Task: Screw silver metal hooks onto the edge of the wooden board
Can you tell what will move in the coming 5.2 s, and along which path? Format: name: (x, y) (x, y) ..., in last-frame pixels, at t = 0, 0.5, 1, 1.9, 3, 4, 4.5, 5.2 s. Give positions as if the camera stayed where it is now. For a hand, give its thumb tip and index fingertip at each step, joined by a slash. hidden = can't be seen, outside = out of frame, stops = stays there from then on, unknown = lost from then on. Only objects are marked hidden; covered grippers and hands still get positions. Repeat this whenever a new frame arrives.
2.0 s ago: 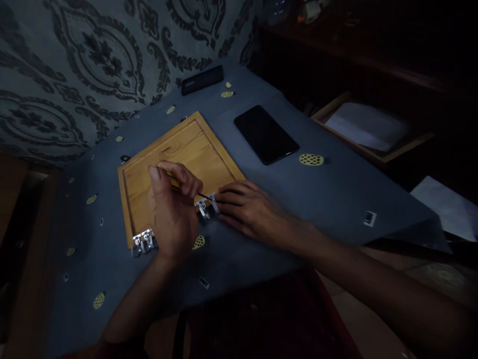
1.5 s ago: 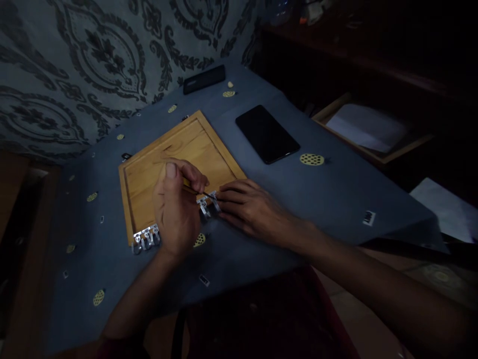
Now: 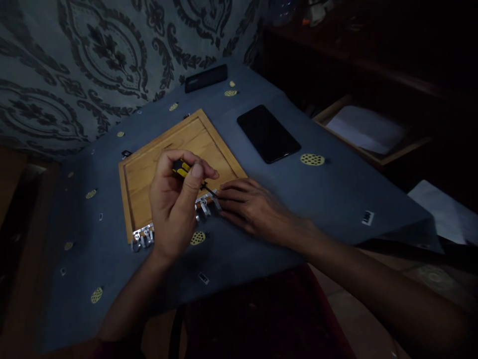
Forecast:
yellow and black screwdriver: (191, 176) (191, 180) (191, 180) (198, 185) (187, 187) hidden hidden (172, 181)
left hand: (205, 161)/(202, 166) (202, 167)/(199, 172) (204, 168)/(201, 173) (185, 132)/(184, 181) (179, 162)/(187, 183) (184, 138)/(189, 191) (211, 154)/(207, 184) (141, 127)/(170, 167)

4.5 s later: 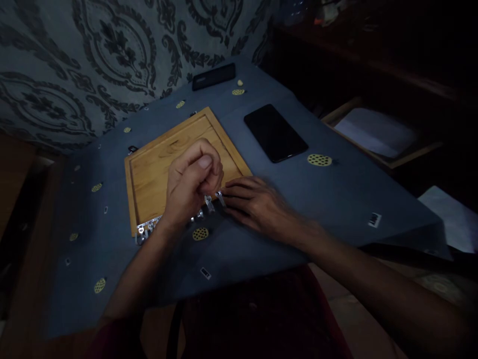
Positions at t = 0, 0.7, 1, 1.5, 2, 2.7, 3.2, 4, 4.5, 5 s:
yellow and black screwdriver: hidden (182, 173) (188, 178) (191, 178) (199, 183) (195, 178) (203, 176) (186, 173) (191, 178) (192, 184)
left hand: (224, 146)/(217, 178) (156, 117)/(181, 159) (157, 125)/(185, 169) (182, 133)/(193, 174) (197, 142)/(203, 179) (200, 144)/(202, 152) (206, 131)/(211, 151) (179, 123)/(190, 155) (186, 130)/(198, 164) (163, 123)/(196, 170)

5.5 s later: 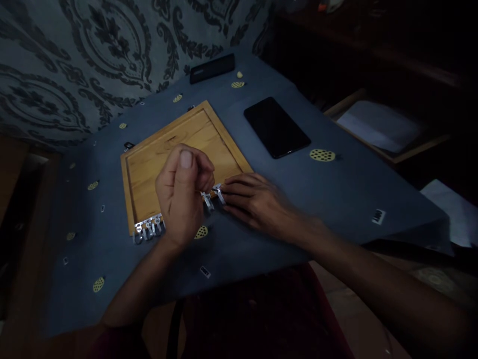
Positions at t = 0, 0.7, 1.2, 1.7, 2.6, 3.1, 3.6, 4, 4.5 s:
yellow and black screwdriver: (202, 182) hidden hidden (181, 171) (193, 178) (199, 179) (202, 177) (202, 175) (208, 167)
left hand: (182, 136)/(208, 172) (224, 148)/(228, 155) (236, 152)/(244, 144) (170, 117)/(181, 150) (183, 144)/(192, 168) (199, 156)/(214, 172) (210, 159)/(224, 173) (215, 160)/(223, 173) (231, 145)/(231, 162)

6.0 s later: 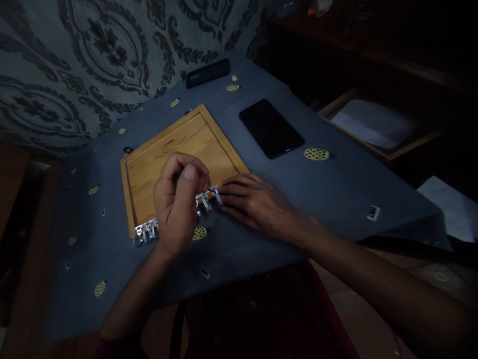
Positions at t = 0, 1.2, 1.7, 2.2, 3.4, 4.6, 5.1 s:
yellow and black screwdriver: (188, 182) (192, 177) (201, 169) (202, 176) hidden (194, 181) (195, 182)
left hand: (196, 157)/(205, 178) (208, 151)/(206, 169) (224, 152)/(224, 159) (202, 137)/(212, 151) (203, 137)/(210, 159) (175, 140)/(194, 169) (180, 146)/(201, 171)

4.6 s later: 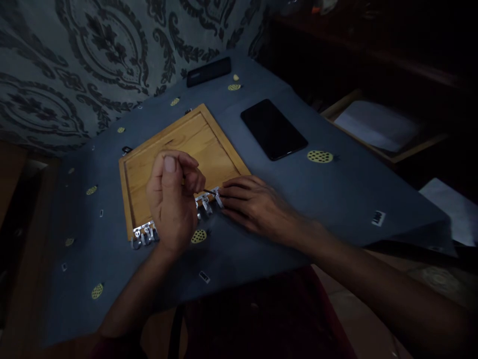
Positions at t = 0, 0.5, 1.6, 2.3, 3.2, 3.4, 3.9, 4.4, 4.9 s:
yellow and black screwdriver: (194, 185) (195, 188) hidden hidden (146, 185) (158, 184) (198, 180) (221, 179) (217, 181)
left hand: (175, 142)/(195, 173) (180, 149)/(202, 175) (198, 152)/(209, 173) (209, 151)/(216, 166) (152, 145)/(168, 172) (148, 145)/(167, 173) (159, 163)/(180, 166) (227, 213)/(208, 195) (222, 209)/(209, 196)
right hand: (220, 209)/(214, 205) (219, 209)/(212, 205) (219, 210)/(214, 206) (220, 209)/(213, 206) (224, 216)/(212, 205) (225, 208)/(207, 202) (196, 194)/(199, 176) (211, 185)/(209, 181) (207, 186)/(205, 183)

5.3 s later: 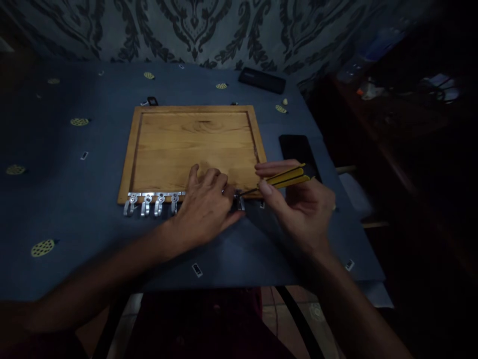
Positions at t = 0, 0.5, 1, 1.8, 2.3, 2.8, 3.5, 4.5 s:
yellow and black screwdriver: (276, 182) (275, 180) hidden hidden hidden hidden hidden (336, 178)
left hand: (241, 210)/(230, 192) (243, 200)/(232, 183) (324, 176)/(334, 185) (388, 118)/(317, 171) (399, 118)/(330, 177) (398, 115)/(324, 180) (425, 151)/(322, 189) (430, 132)/(315, 177)
right hand: (258, 181)/(256, 179) (348, 123)/(257, 140) (384, 132)/(310, 107) (237, 210)/(241, 216) (240, 210)/(239, 213) (240, 209)/(238, 212) (240, 209)/(238, 211) (239, 208)/(241, 215)

